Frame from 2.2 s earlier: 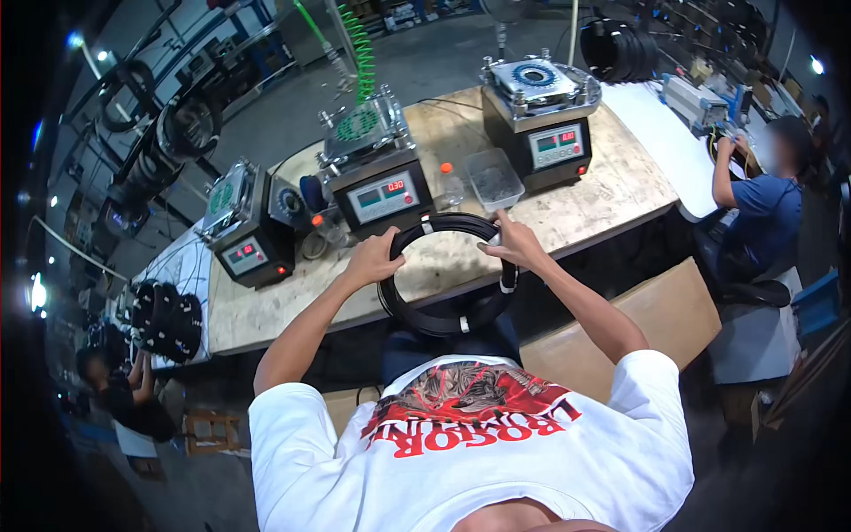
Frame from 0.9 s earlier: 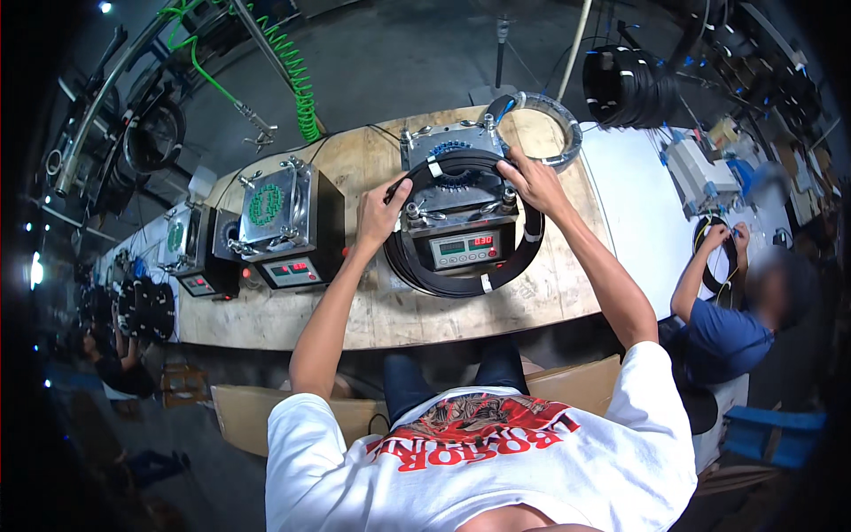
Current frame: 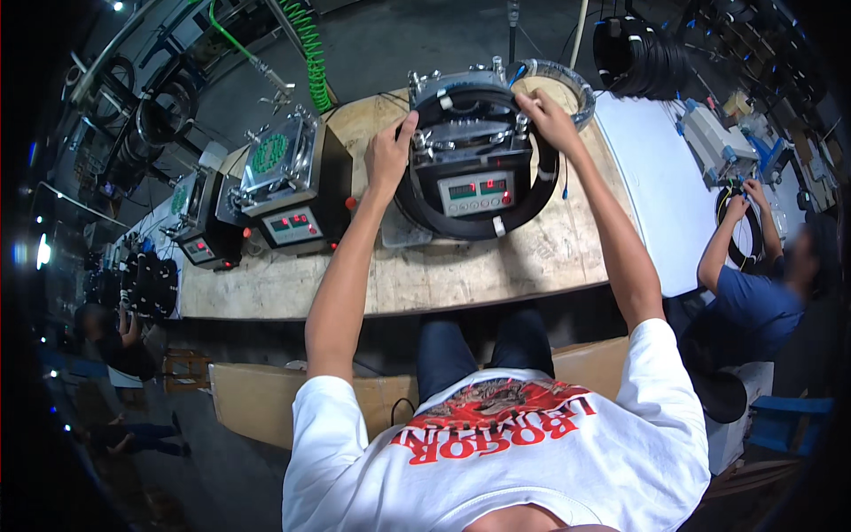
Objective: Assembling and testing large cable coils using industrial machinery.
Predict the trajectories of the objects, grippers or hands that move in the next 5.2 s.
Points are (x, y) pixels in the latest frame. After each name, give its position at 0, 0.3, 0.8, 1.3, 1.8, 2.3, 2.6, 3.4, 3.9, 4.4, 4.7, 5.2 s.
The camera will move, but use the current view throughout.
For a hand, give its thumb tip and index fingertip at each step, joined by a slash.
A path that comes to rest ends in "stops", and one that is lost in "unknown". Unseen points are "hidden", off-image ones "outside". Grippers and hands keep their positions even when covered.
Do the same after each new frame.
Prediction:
left hand: (415, 116)/(411, 119) (418, 113)/(414, 117) (415, 115)/(411, 122) (413, 112)/(404, 119) (428, 185)/(440, 196) (369, 154)/(379, 158) (360, 150)/(358, 151) (438, 80)/(435, 70) (442, 83)/(437, 71) (441, 85)/(441, 69) (441, 85)/(442, 70) (444, 87)/(438, 80)
right hand: (517, 101)/(526, 103) (520, 94)/(523, 103) (523, 96)/(525, 101) (525, 104)/(525, 107) (538, 151)/(533, 168) (568, 123)/(555, 132) (577, 109)/(580, 120) (470, 85)/(470, 82) (474, 88)/(475, 80) (470, 84)/(472, 75) (472, 91)/(473, 83) (468, 92)/(477, 87)

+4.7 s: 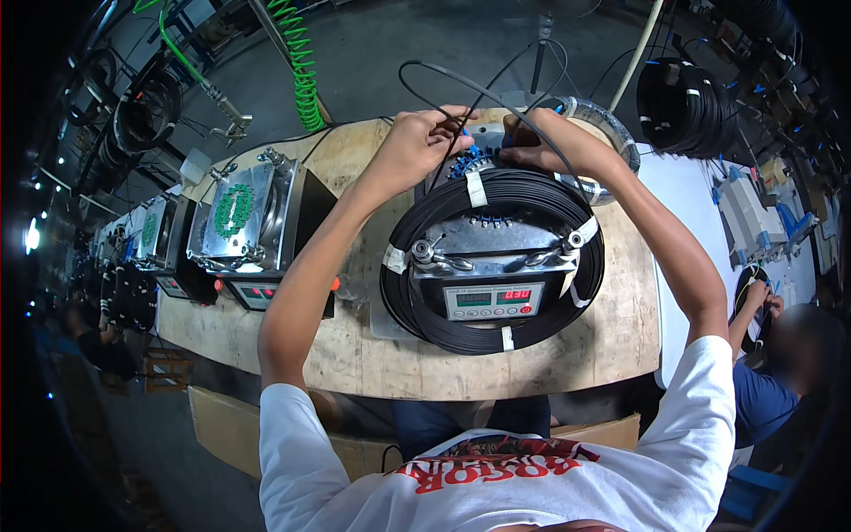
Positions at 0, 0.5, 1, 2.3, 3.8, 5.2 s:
left hand: (468, 143)/(471, 119) (472, 150)/(464, 136) (473, 151)/(468, 141) (481, 159)/(477, 130) (479, 167)/(475, 132) (408, 105)/(416, 118)
right hand: (509, 157)/(511, 144) (504, 161)/(516, 150) (504, 159)/(513, 150) (529, 107)/(535, 104) (552, 109)/(539, 101) (568, 186)/(567, 170)

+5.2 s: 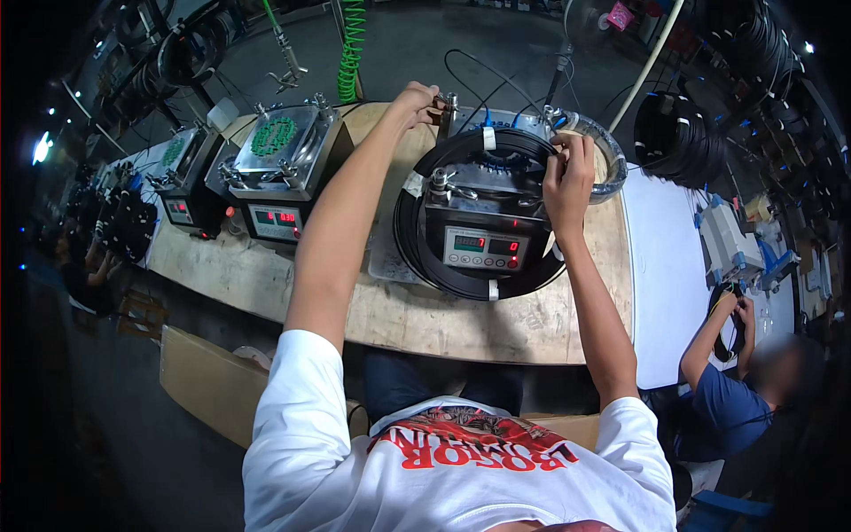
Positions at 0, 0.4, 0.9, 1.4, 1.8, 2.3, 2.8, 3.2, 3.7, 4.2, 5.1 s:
left hand: (437, 87)/(442, 98) (433, 87)/(438, 96) (441, 89)/(434, 90) (441, 88)/(440, 91) (459, 136)/(453, 129) (420, 190)/(406, 190) (420, 186)/(406, 192) (428, 196)/(416, 196) (423, 195)/(416, 190) (422, 188)/(400, 172) (421, 185)/(412, 161)
right hand: (558, 157)/(558, 142) (562, 162)/(559, 150) (568, 159)/(565, 146) (569, 162)/(565, 150) (565, 154)/(568, 143) (556, 184)/(563, 168) (554, 191)/(562, 175) (555, 197)/(563, 177) (551, 198)/(561, 177) (529, 204)/(561, 183) (577, 207)/(592, 195)

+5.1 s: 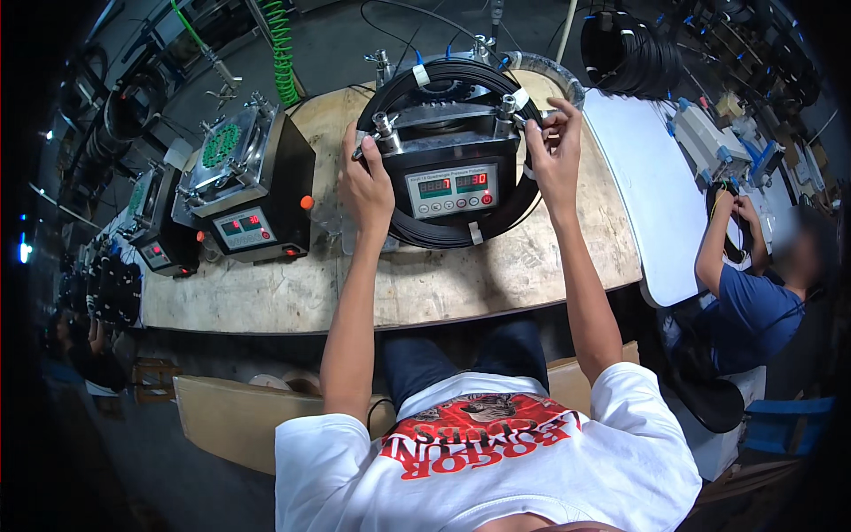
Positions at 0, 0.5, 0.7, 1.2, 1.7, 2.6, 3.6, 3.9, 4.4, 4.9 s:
left hand: (367, 139)/(356, 122) (368, 140)/(355, 123) (369, 139)/(356, 123) (368, 138)/(356, 123) (368, 137)/(355, 122) (369, 136)/(354, 121) (369, 151)/(363, 147) (372, 152)/(361, 141) (349, 139)/(362, 146) (345, 139)/(357, 148)
right hand: (534, 118)/(546, 104) (530, 119)/(539, 105) (541, 111)/(546, 103) (528, 123)/(531, 122) (508, 153)/(543, 112) (484, 200)/(473, 155) (526, 123)/(534, 124) (526, 122)/(535, 123) (542, 113)/(531, 115) (548, 115)/(534, 126)

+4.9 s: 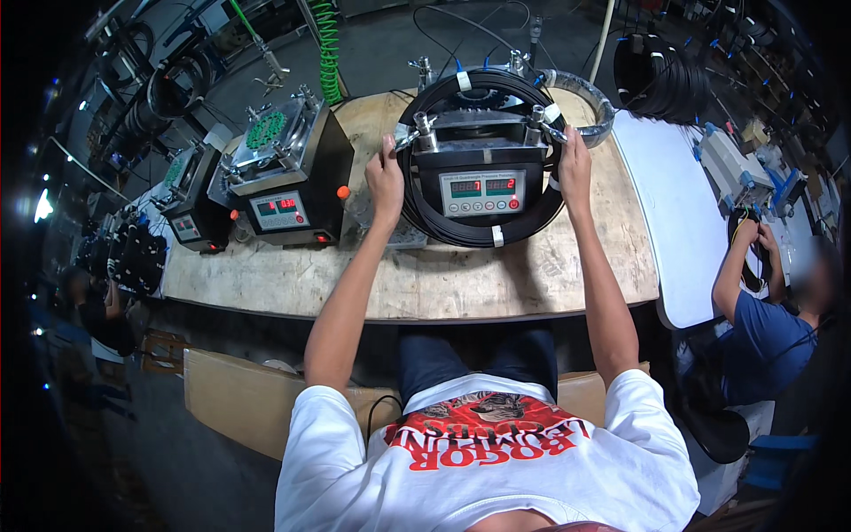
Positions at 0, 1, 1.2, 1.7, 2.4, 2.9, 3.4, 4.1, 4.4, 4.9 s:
left hand: (385, 136)/(395, 147) (408, 58)/(415, 66) (406, 62)/(407, 67) (429, 43)/(411, 46) (428, 59)/(427, 50) (422, 61)/(424, 53) (421, 68)/(420, 52) (427, 68)/(426, 52) (426, 64)/(429, 53) (425, 60)/(433, 55)
right hand: (575, 129)/(563, 139) (529, 52)/(523, 64) (522, 54)/(517, 63) (525, 29)/(518, 40) (526, 44)/(520, 44) (524, 44)/(515, 42) (526, 47)/(515, 44) (526, 43)/(523, 46) stops

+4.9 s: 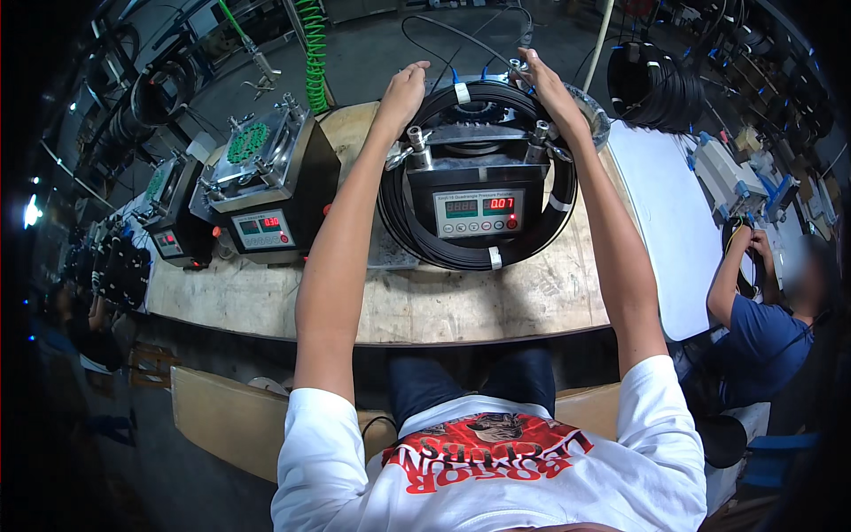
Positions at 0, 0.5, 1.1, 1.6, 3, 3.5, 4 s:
left hand: (418, 69)/(426, 64) (423, 73)/(429, 65) (427, 70)/(428, 63) (421, 65)/(422, 70) (418, 53)/(421, 74) (425, 52)/(425, 69) (433, 64)/(428, 69)

